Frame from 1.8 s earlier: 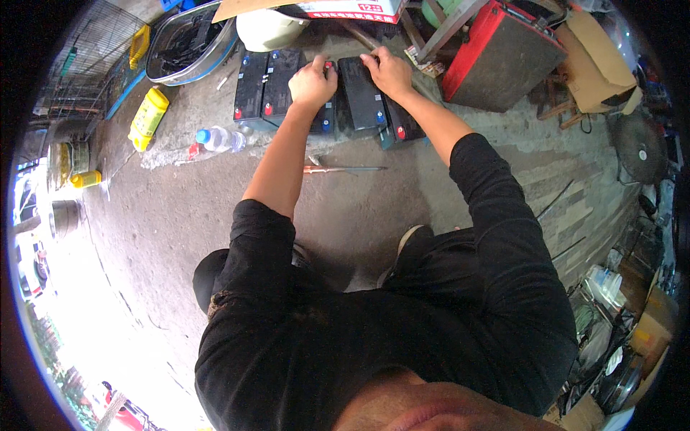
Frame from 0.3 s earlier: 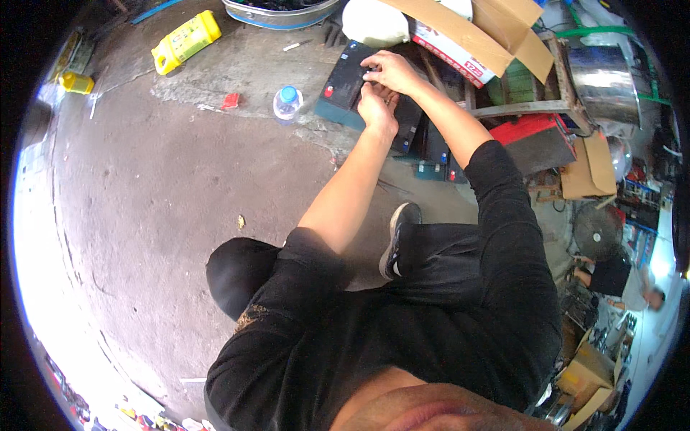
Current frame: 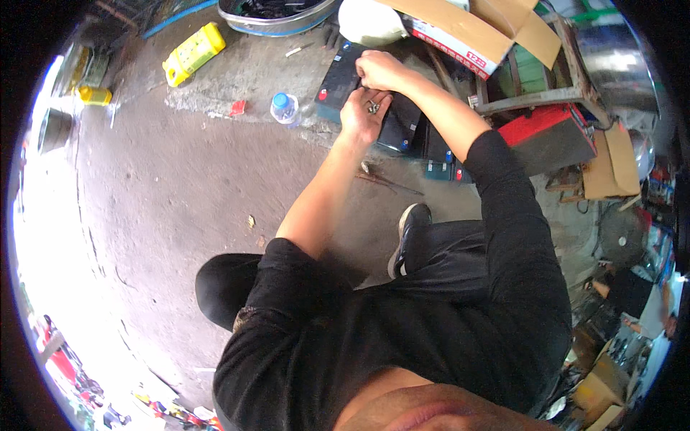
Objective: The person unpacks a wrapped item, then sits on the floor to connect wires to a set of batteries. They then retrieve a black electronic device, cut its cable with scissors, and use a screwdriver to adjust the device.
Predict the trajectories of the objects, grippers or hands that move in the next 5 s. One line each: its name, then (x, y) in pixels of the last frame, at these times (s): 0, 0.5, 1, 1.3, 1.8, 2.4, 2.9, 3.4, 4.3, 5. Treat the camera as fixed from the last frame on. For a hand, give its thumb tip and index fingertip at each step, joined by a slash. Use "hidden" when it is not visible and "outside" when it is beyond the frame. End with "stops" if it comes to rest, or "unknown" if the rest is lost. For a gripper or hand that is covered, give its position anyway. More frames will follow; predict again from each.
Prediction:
handful of small metal screws: (371, 107) (370, 104) (326, 102) hidden hidden hidden hidden hidden hidden hidden
left hand: (359, 88)/(373, 87) (352, 87)/(370, 85) (313, 87)/(327, 88) (316, 95)/(317, 97) (321, 88)/(316, 86) (320, 89)/(312, 87) (324, 89)/(317, 90) stops
right hand: (365, 80)/(363, 75) (361, 74)/(359, 67) (351, 104)/(350, 91) (349, 106)/(352, 98) stops

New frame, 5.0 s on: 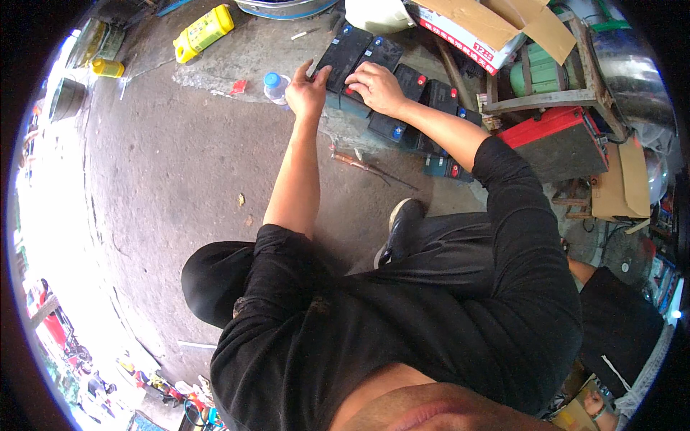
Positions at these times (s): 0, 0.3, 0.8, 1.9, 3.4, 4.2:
left hand: (326, 69)/(313, 71) (322, 69)/(314, 74) (323, 68)/(316, 69) (336, 33)/(338, 40) (351, 32)/(345, 30) (352, 31)/(343, 32)
right hand: (348, 87)/(350, 82) (352, 81)/(350, 77) (349, 78)/(353, 74) (366, 43)/(380, 37) (370, 47)/(377, 44) (375, 47)/(375, 40)

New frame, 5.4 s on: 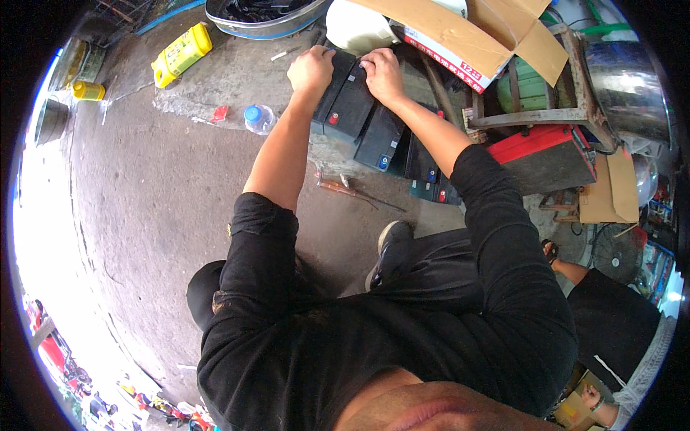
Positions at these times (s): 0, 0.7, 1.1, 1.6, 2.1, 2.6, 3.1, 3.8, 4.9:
handful of small metal screws: hidden hidden hidden hidden (334, 95) (332, 89) (339, 83) (352, 191) hidden
left hand: (333, 51)/(324, 53) (333, 52)/(322, 54) (334, 51)/(324, 49) (327, 48)/(317, 52) (325, 78)/(336, 74) (334, 76)/(343, 68) (332, 67)/(343, 64) (339, 147)/(353, 152) unknown
right hand: (362, 62)/(363, 60) (363, 61)/(366, 60) (361, 59)/(366, 59) (359, 58)/(364, 59) (348, 70)/(353, 67) (370, 102)/(374, 96) (374, 246)/(368, 217) (373, 193)/(363, 200) unknown

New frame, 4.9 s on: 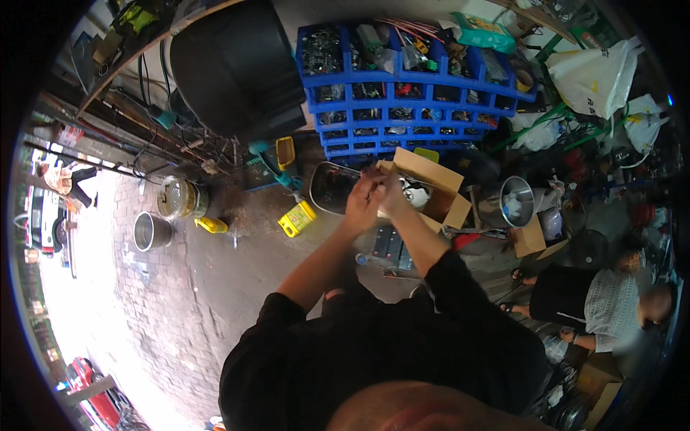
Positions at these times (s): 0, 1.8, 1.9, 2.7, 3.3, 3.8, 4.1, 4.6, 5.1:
left hand: (384, 189)/(383, 177) (467, 376)/(462, 371) (469, 374)/(465, 369) (543, 364)/(542, 360) (565, 367)/(562, 364) (569, 375)/(570, 371) (578, 373)/(576, 371) (576, 383)/(574, 381) (577, 377)/(577, 374)
right hand: (383, 163)/(374, 166) (458, 396)/(455, 392) (455, 397)/(453, 394) (517, 390)/(512, 389) (523, 396)/(520, 396) (559, 379)/(555, 379) (534, 393)/(531, 391) (543, 394)/(541, 392) (551, 401)/(549, 399)

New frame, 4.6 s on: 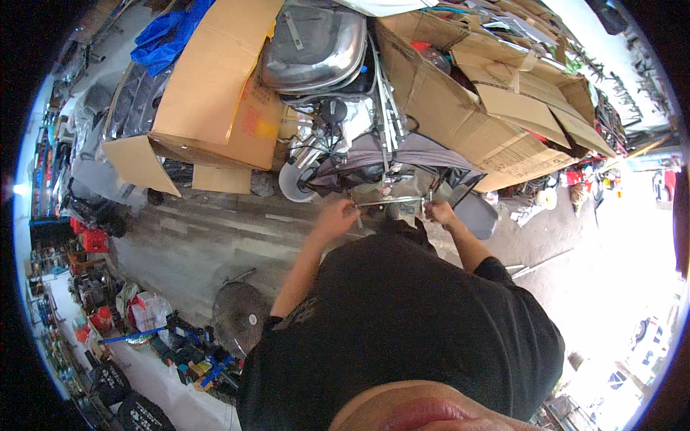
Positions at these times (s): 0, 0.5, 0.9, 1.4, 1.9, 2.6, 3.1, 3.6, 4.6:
shiny stainless steel case: (315, 47) (315, 47) (315, 47) (314, 49) (309, 39) (311, 36) (317, 33) (312, 35) (320, 31)
black electronic device with cable: hidden hidden hidden hidden hidden (384, 125) (477, 244) hidden hidden
left hand: (359, 213)/(350, 203) (344, 215)/(335, 211) (294, 96)/(311, 111) (279, 66)/(299, 67) (266, 31)/(279, 28) (269, 27)/(283, 22) (280, 25)/(290, 21) (272, 27)/(287, 23) (259, 32)/(292, 29)
right hand: (423, 203)/(424, 209) (389, 150)/(391, 156) (364, 101)/(377, 91) (364, 91)/(361, 80) (345, 83)/(354, 76) (413, 109)/(405, 119) (485, 233)/(489, 250) (398, 128)/(400, 127) (323, 85)/(315, 72)

